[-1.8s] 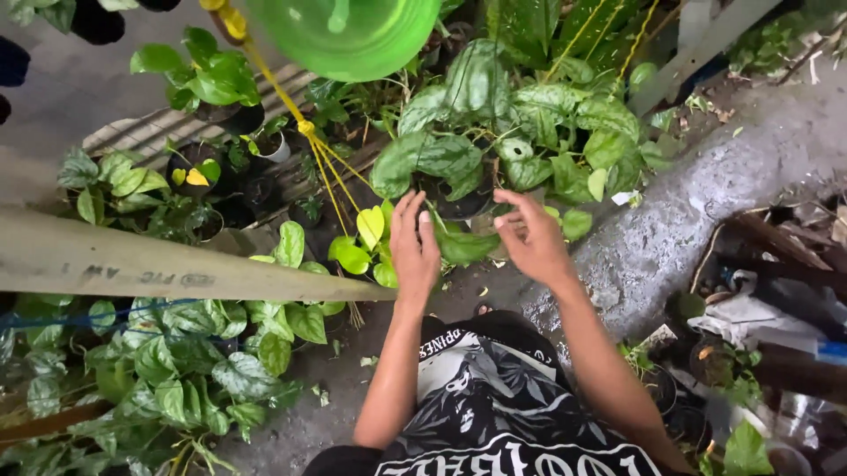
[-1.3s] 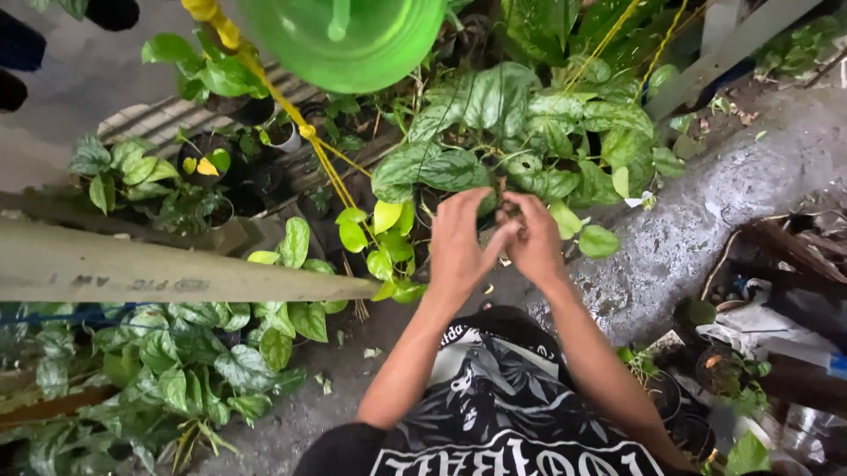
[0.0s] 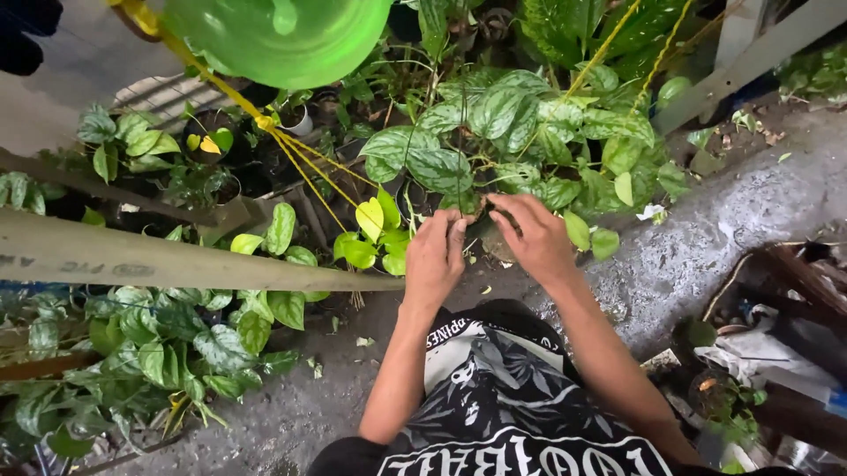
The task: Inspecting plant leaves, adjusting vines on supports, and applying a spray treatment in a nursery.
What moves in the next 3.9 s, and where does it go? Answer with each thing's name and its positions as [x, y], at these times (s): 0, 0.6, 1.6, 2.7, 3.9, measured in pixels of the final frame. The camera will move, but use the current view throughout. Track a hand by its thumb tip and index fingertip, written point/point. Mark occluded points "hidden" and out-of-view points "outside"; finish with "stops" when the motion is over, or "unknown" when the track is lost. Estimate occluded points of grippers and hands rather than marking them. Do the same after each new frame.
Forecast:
left hand: [460, 224]/[465, 225] [460, 224]/[463, 226] [455, 224]/[458, 225] [407, 201]/[397, 186] [416, 190]/[415, 184]
right hand: [494, 214]/[489, 204] [489, 206]/[482, 203] [510, 215]/[506, 201] [471, 219]/[499, 196] [539, 181]/[533, 169]

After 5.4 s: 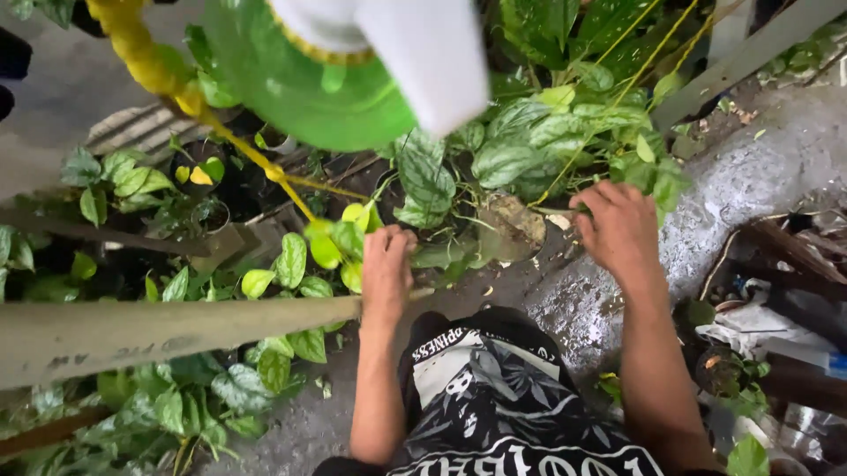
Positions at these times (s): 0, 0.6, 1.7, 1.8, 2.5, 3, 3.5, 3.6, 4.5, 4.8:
silver-leaved vine plant in black hanging pot: [443, 198] [477, 220] [471, 231] [480, 232] [483, 220] [483, 224] stops
left hand: [408, 245]/[416, 246] [436, 268]/[439, 271] [440, 277]/[442, 280] [447, 278]/[449, 279] [446, 262]/[447, 263] stops
right hand: [579, 216]/[575, 208] [567, 193]/[579, 168] [511, 280]/[514, 264] [518, 250]/[518, 235] [511, 259]/[519, 245] [534, 265]/[530, 243] [515, 264]/[526, 241] [520, 272]/[531, 245] [574, 282]/[574, 273] [572, 257]/[572, 247]

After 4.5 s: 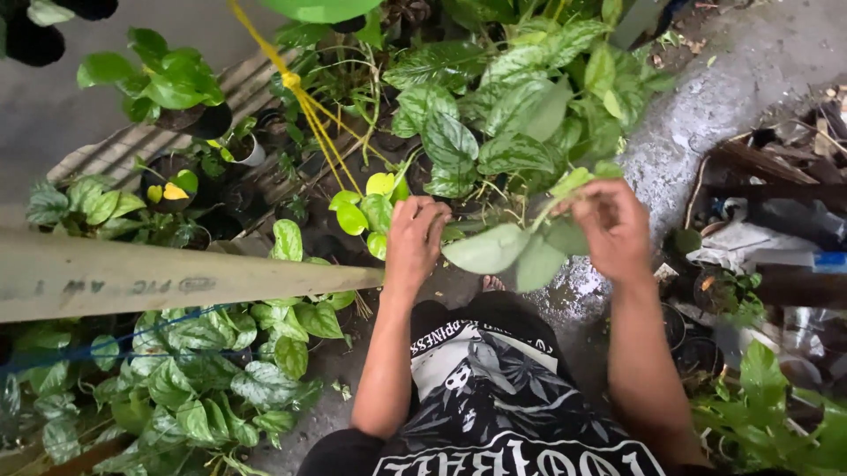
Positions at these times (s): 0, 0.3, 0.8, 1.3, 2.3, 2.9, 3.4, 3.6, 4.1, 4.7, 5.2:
silver-leaved vine plant in black hanging pot: [474, 172] [472, 175] [472, 173] [472, 173] [473, 173] [473, 176] [471, 177] [471, 173] [464, 170] [462, 160] [467, 151]
left hand: [447, 215]/[451, 213] [447, 217]/[449, 214] [450, 215]/[452, 213] [449, 216]/[450, 213] [450, 214]/[452, 211] [449, 220]/[454, 214] [440, 226]/[459, 215] [438, 226]/[459, 215] [443, 224]/[461, 217] [450, 216]/[456, 200] [463, 197]/[462, 175]
right hand: [574, 203]/[572, 194] [567, 183]/[564, 174] [524, 217]/[527, 201] [543, 214]/[540, 204] [535, 242]/[539, 232] [499, 255]/[516, 250] [537, 220]/[531, 220] [559, 199]/[539, 195] [480, 145]/[486, 108] [442, 135]/[446, 95] [486, 170]/[487, 109]

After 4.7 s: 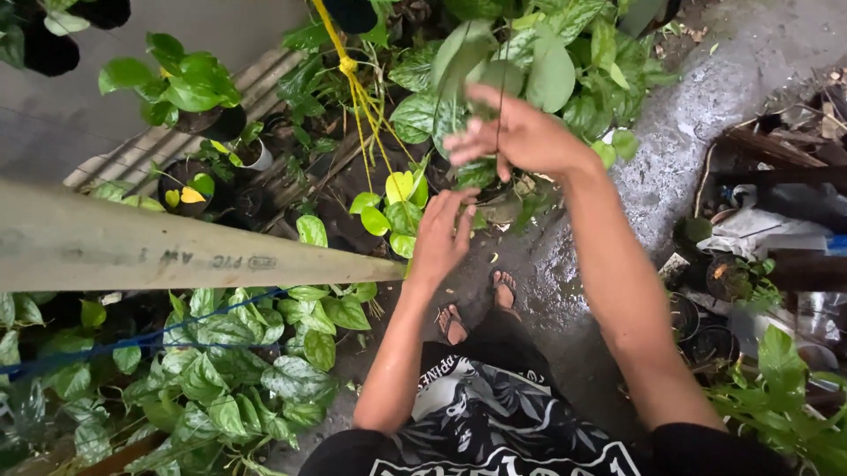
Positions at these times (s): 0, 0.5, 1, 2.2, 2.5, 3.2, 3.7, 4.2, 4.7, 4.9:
silver-leaved vine plant in black hanging pot: [483, 152] [487, 143] [485, 140] [491, 140] [489, 137] [473, 143] [476, 142] [475, 139] stops
left hand: [471, 209]/[476, 193] [484, 189]/[482, 167] [466, 168]/[474, 160] [500, 186]/[507, 179] [499, 189]/[508, 185] [493, 193]/[502, 185] [490, 192]/[500, 183] [493, 190]/[501, 182] [491, 190]/[500, 182] [486, 191]/[495, 183]
right hand: [467, 126]/[467, 88] [509, 160]/[508, 100] [516, 191]/[521, 132] [671, 62]/[651, 50] [623, 9]/outside [509, 15]/[505, 7] [506, 39]/[505, 32] [505, 31]/[522, 12] [475, 16]/[492, 16] [479, 28]/[486, 26]

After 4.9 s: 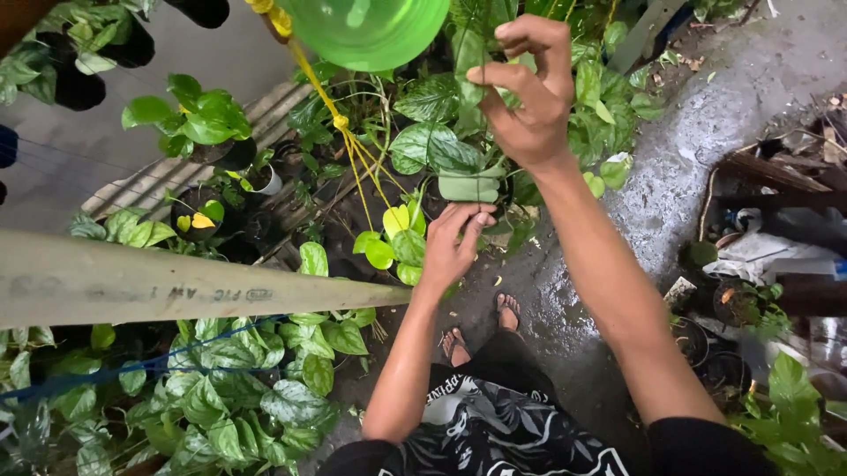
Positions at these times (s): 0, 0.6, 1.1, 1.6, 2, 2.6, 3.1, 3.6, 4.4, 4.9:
green spray bottle with white and yellow trigger: [364, 26] [364, 26] [364, 26] [364, 26] [364, 26] [364, 26] [364, 26] [364, 26] [364, 26] [515, 185]
left hand: [485, 217]/[493, 210] [479, 223]/[487, 217] [482, 223]/[488, 222] [476, 220]/[483, 217] [477, 221]/[484, 215] [472, 227]/[478, 211] [473, 223]/[476, 209] [461, 231]/[467, 224] [479, 217]/[475, 216] [479, 225]/[478, 218]
right hand: [473, 72]/[479, 71] [491, 89]/[497, 97] [504, 106]/[515, 96] [542, 173]/[554, 133] [580, 178]/[581, 162] [578, 179]/[586, 159] [556, 245]/[551, 242] [501, 213]/[499, 198] [430, 76]/outside unknown

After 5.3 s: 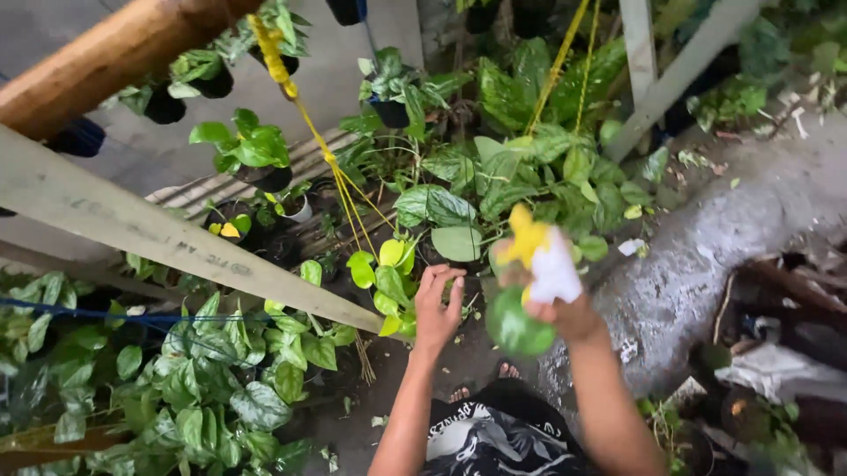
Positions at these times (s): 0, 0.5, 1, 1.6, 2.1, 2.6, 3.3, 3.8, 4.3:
green spray bottle with white and yellow trigger: [529, 294] [541, 400] [534, 339] [523, 334] [548, 398] [589, 346] [539, 403] [531, 350] [531, 361]
right hand: [522, 301]/[533, 223] [552, 372]/[506, 366] [504, 361]/[541, 316] [505, 321]/[533, 305] [586, 373]/[515, 327] [589, 318]/[608, 314] [569, 376]/[497, 358] [515, 325]/[532, 314] [548, 320]/[525, 318]

